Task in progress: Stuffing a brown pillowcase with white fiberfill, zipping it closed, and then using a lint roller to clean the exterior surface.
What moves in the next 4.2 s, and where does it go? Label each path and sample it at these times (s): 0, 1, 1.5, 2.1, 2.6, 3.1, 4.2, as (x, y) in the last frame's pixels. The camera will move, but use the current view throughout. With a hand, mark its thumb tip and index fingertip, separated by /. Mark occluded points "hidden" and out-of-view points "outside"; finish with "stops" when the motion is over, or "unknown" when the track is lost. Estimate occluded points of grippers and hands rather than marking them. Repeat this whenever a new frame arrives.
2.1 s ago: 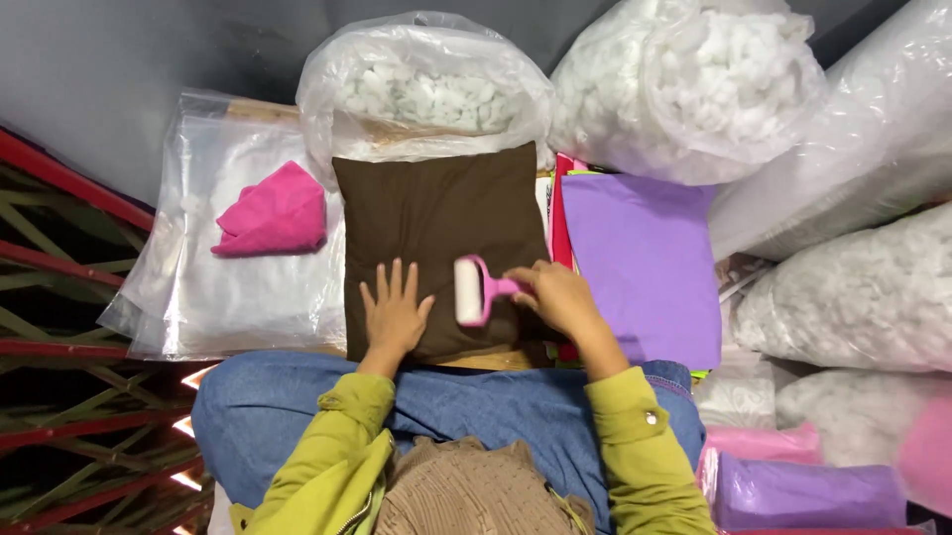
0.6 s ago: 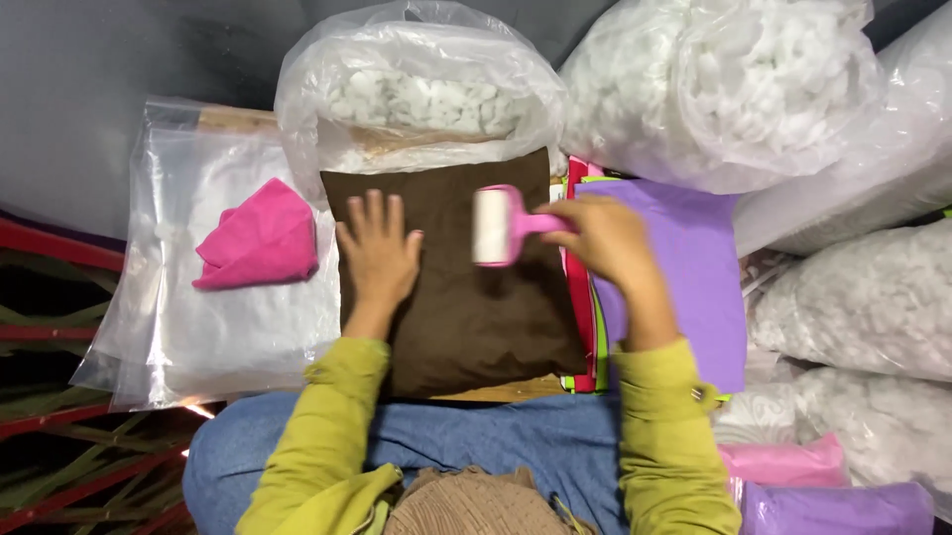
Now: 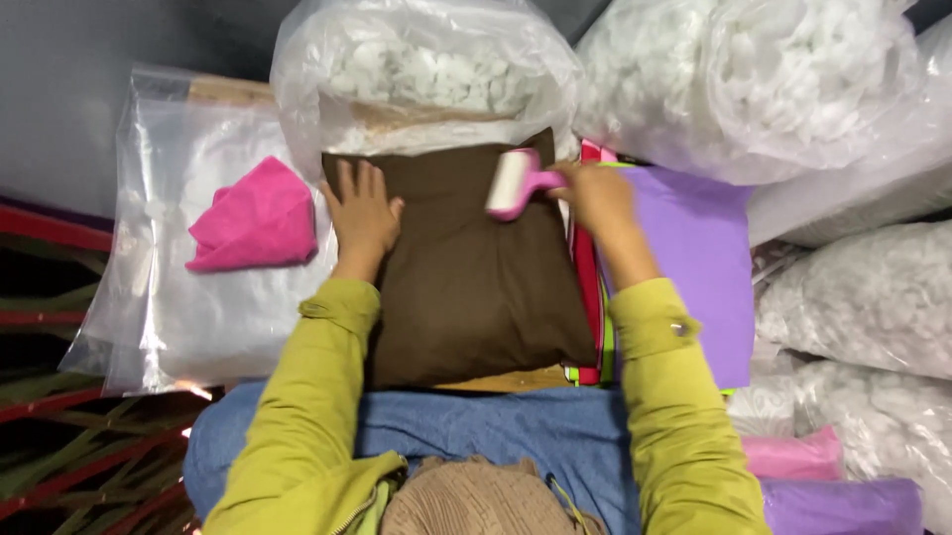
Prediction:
pink lint roller: (528, 181) (600, 298) (505, 302) (557, 214) (582, 158) (558, 272) (571, 317)
left hand: (400, 202)/(376, 171) (424, 297)/(392, 262) (439, 282)/(415, 248) (391, 203)/(370, 169) (391, 185)/(366, 151) (437, 271)/(414, 236) (403, 298)/(384, 268)
right hand: (555, 194)/(554, 172) (631, 315)/(629, 291) (541, 320)/(535, 294) (593, 220)/(589, 202) (611, 180)/(616, 155) (590, 290)/(586, 262) (595, 328)/(593, 306)

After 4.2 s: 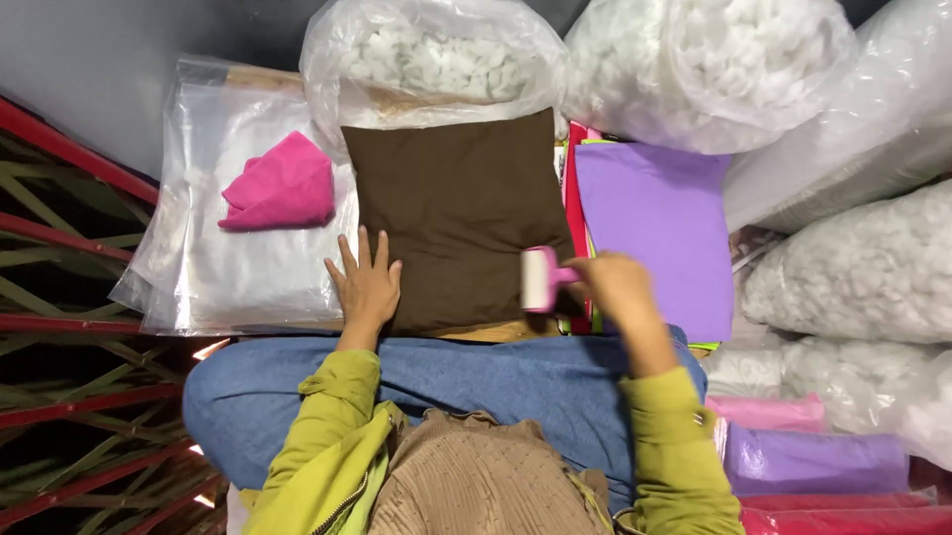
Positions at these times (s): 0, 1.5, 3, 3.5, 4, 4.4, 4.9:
pink lint roller: (553, 278) (463, 231) (577, 237) (512, 176) (616, 191) (625, 213) (625, 213)
brown pillow: (463, 224) (463, 224) (463, 224) (463, 224) (463, 224) (484, 237) (494, 289)
left hand: (398, 263)/(381, 236) (401, 235)/(388, 209) (405, 235)/(382, 209) (422, 180)/(403, 142) (399, 244)/(366, 209) (422, 226)/(425, 221) (410, 224)/(409, 214)
right hand: (576, 288)/(575, 268) (493, 243)/(493, 221) (604, 245)/(605, 227) (536, 186)/(534, 164) (607, 229)/(633, 197) (584, 219)/(576, 211) (610, 247)/(601, 250)

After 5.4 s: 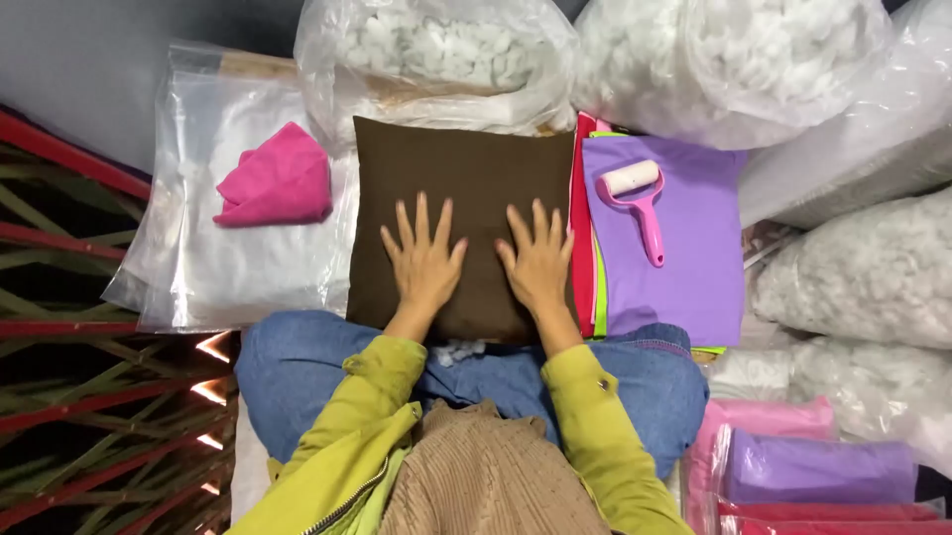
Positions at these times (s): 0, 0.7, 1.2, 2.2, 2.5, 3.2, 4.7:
brown pillow: (464, 232) (452, 226) (452, 226) (452, 226) (452, 226) (541, 213) (687, 234)
pink cloth: (278, 181) (278, 181) (278, 181) (278, 181) (278, 181) (278, 181) (296, 170)
clear plastic zip bag: (247, 213) (247, 213) (247, 213) (247, 213) (247, 213) (247, 213) (288, 207)
left hand: (464, 245)/(449, 205) (446, 188)/(420, 147) (436, 218)/(420, 190) (450, 232)/(428, 187) (451, 230)/(421, 190) (504, 204)/(505, 184) (324, 221)/(270, 207)
right hand: (499, 243)/(510, 209) (477, 188)/(496, 156) (479, 210)/(491, 180) (493, 228)/(519, 194) (491, 229)/(521, 194) (594, 214)/(594, 204) (329, 215)/(312, 181)

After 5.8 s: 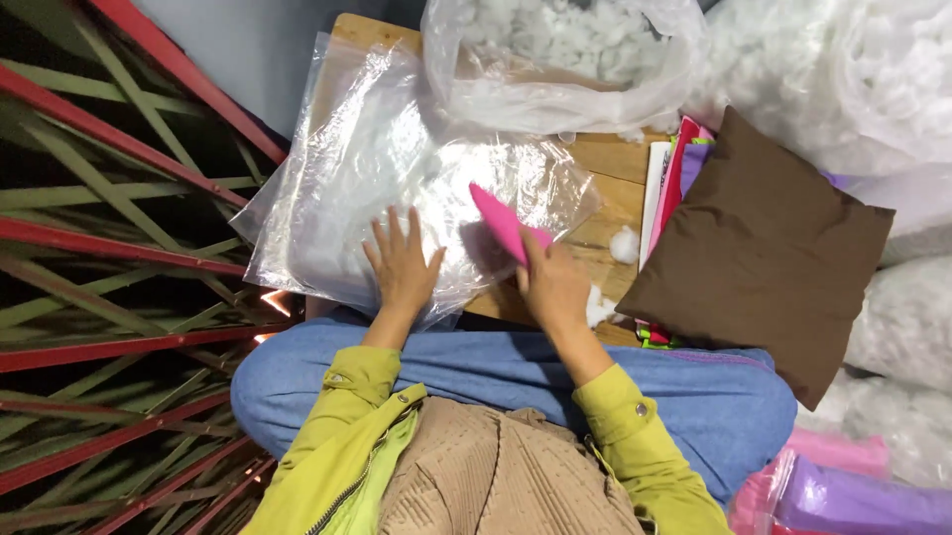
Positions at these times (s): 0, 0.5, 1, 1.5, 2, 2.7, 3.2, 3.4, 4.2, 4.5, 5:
pink cloth: (509, 226) (517, 196) (517, 196) (517, 196) (517, 196) (517, 196) (517, 196) (517, 196) (521, 199) (501, 202) (504, 204)
loose white fiberfill scraps: (599, 308) (599, 308) (599, 308) (601, 310) (589, 324) (589, 324) (578, 312) (565, 313) hidden hidden hidden
left hand: (443, 251)/(413, 212) (413, 198)/(407, 166) (508, 192)/(505, 147) (586, 296)/(595, 259) (587, 263)/(600, 239) (613, 172)/(627, 124) (532, 339)/(543, 315) (531, 336)/(539, 325) (509, 246)/(499, 211) (529, 234)/(534, 200) (550, 146)/(555, 99)
right hand: (522, 267)/(528, 235) (419, 177)/(410, 157) (522, 156)/(513, 154) (601, 300)/(602, 273) (614, 256)/(615, 252) (653, 200)/(678, 156) (570, 333)/(572, 305) (561, 328)/(559, 325) (575, 232)/(575, 207) (551, 213)/(545, 204) (578, 128)/(585, 80)

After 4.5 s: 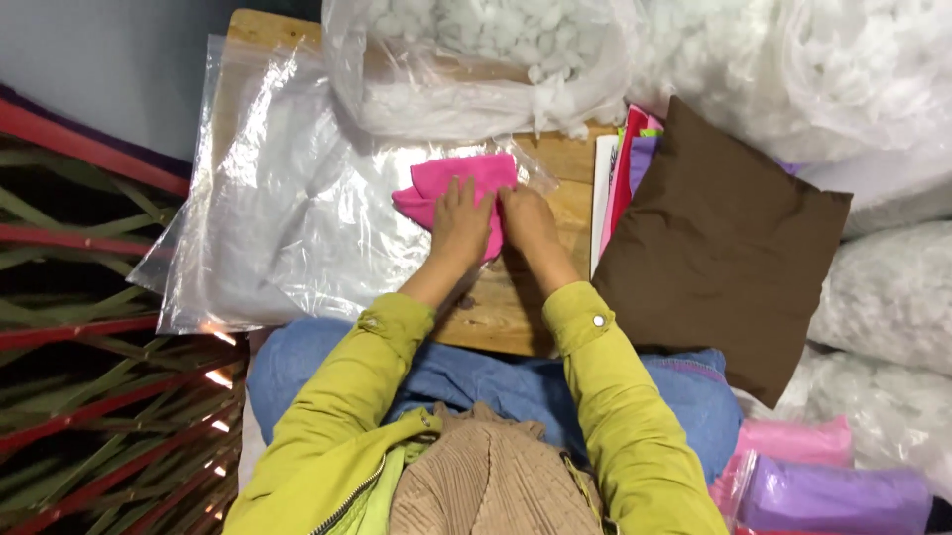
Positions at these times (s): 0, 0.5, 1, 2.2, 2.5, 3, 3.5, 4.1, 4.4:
pink cloth: (455, 198) (457, 200) (457, 200) (547, 219) (538, 199) (543, 209) (552, 243) (495, 259) (568, 222)
clear plastic zip bag: (390, 208) (390, 208) (390, 208) (430, 224) (420, 214) (437, 203) (440, 208) (478, 201) (446, 195)
left hand: (487, 229)/(489, 194) (500, 139)/(502, 92) (457, 169)/(426, 124) (453, 267)/(425, 221) (405, 233)/(382, 193) (408, 244)/(382, 207) (418, 264)/(391, 225) (466, 280)/(442, 237) (439, 298)/(404, 243)
right hand: (507, 206)/(501, 197) (526, 119)/(529, 72) (455, 163)/(474, 140) (554, 242)/(572, 229) (545, 232)/(564, 206) (545, 226)/(553, 228) (541, 259)/(532, 243) (481, 261)/(487, 268) (553, 236)/(550, 224)

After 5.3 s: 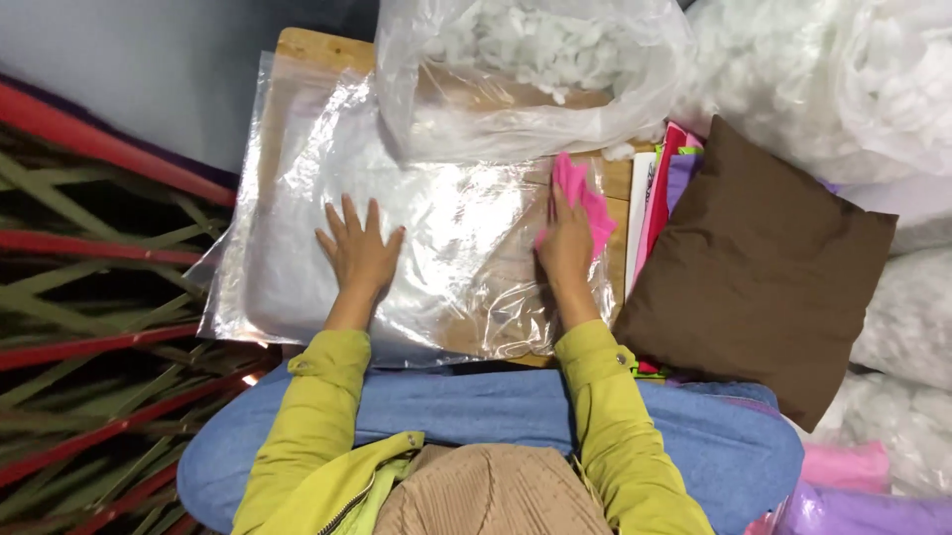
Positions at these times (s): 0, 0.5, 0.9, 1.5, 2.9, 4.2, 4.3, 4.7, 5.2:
pink cloth: (582, 205) (577, 163) (499, 235) (546, 255) (429, 171) (582, 274) (546, 276) (550, 237) (506, 188)
clear plastic zip bag: (469, 253) (448, 255) (467, 233) (467, 237) (474, 250) (459, 237) (455, 240) (464, 247) (454, 248)
left hand: (399, 229)/(371, 204) (397, 193)/(385, 164) (415, 255)/(398, 222) (461, 281)/(439, 249) (346, 191)/(336, 166) (391, 288)/(363, 263) (417, 287)/(392, 255) (425, 263)/(397, 232) (452, 215)/(430, 179)
right hand: (552, 234)/(556, 187) (579, 202)/(574, 172) (505, 263)/(507, 229) (523, 304)/(539, 264) (401, 194)/(401, 174) (544, 317)/(562, 273) (512, 315)/(520, 285) (514, 274)/(515, 246) (480, 221)/(501, 203)

